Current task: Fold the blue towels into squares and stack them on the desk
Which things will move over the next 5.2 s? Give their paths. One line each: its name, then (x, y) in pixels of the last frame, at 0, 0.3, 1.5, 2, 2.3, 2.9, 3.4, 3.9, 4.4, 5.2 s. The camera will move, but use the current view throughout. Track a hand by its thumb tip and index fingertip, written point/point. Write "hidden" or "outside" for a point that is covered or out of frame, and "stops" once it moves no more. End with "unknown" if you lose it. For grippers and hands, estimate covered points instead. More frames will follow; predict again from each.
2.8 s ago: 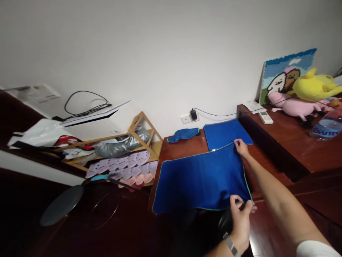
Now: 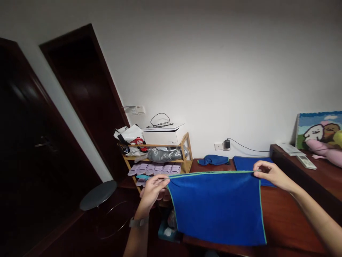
blue towel with green trim: (218, 207) (226, 200) (213, 191) (216, 199) (213, 199) (219, 204) (216, 196) stops
left hand: (169, 180)/(167, 179) (175, 190)/(170, 191) (198, 209)/(198, 199) (206, 203)/(206, 194) (207, 214)/(205, 204) (213, 197)/(212, 189) (223, 189)/(223, 182) (206, 182)/(205, 176) (205, 178)/(204, 172) (205, 175)/(205, 171)
right hand: (253, 173)/(255, 173) (276, 193)/(280, 195) (231, 208)/(232, 199) (231, 203)/(236, 196) (230, 196)/(232, 188) (230, 192)/(231, 185) (229, 186)/(231, 180) (229, 187)/(232, 181) (227, 182)/(230, 176) (228, 181)/(230, 176)

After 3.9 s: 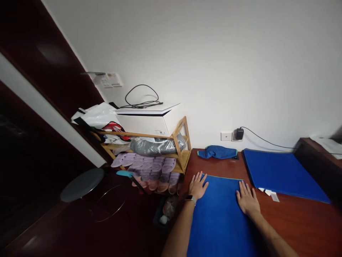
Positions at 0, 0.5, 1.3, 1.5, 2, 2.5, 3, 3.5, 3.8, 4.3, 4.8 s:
left hand: (207, 183)/(206, 174) (205, 177)/(205, 169) (206, 174)/(206, 167) (212, 179)/(211, 170) (208, 193)/(205, 181) (214, 194)/(213, 183) (204, 208)/(202, 194) (221, 215)/(222, 200) (221, 221)/(218, 205) (207, 223)/(205, 206) (231, 229)/(230, 212)
right hand: (237, 192)/(240, 182) (235, 184)/(237, 176) (235, 184)/(238, 176) unknown

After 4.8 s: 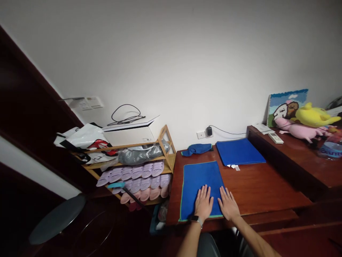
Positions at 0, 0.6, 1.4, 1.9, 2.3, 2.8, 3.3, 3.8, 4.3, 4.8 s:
left hand: (211, 198)/(209, 187) (192, 206)/(188, 195) (207, 193)/(206, 182) (189, 189)/(185, 181) (189, 190)/(186, 181) (194, 185)/(192, 176) (191, 179)/(188, 172) (189, 180)/(186, 172) (206, 171)/(205, 164) (187, 172)/(185, 166)

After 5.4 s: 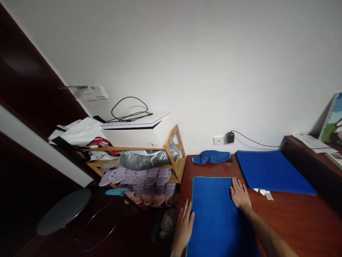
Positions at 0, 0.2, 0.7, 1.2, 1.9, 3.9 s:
blue towel with green trim: (217, 216) (219, 219) (223, 225) (233, 228) (242, 239) outside
left hand: (192, 213)/(192, 200) (192, 237)/(193, 220) (191, 230)/(194, 214) outside outside (254, 247)/(243, 247)
right hand: (231, 187)/(233, 179) (231, 187)/(233, 179) (243, 202)/(246, 193) outside/(282, 238) outside outside

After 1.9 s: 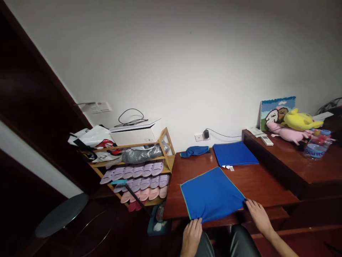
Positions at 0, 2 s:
blue towel with green trim: (212, 195) (235, 184)
left hand: (197, 226)/(202, 219) (195, 162)/(194, 169)
right hand: (253, 209)/(244, 202) (279, 164)/(275, 164)

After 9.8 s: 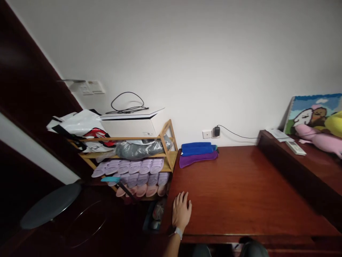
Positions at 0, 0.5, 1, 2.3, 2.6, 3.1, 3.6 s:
blue towel with white tag: (197, 150) (197, 150) (197, 150) (194, 151) (201, 144) (207, 203) (207, 209)
left hand: (187, 202)/(188, 193) (189, 201)/(188, 193) (186, 194)/(187, 189) (185, 201)/(187, 192) (185, 198)/(187, 189) (191, 202)/(195, 203) unknown

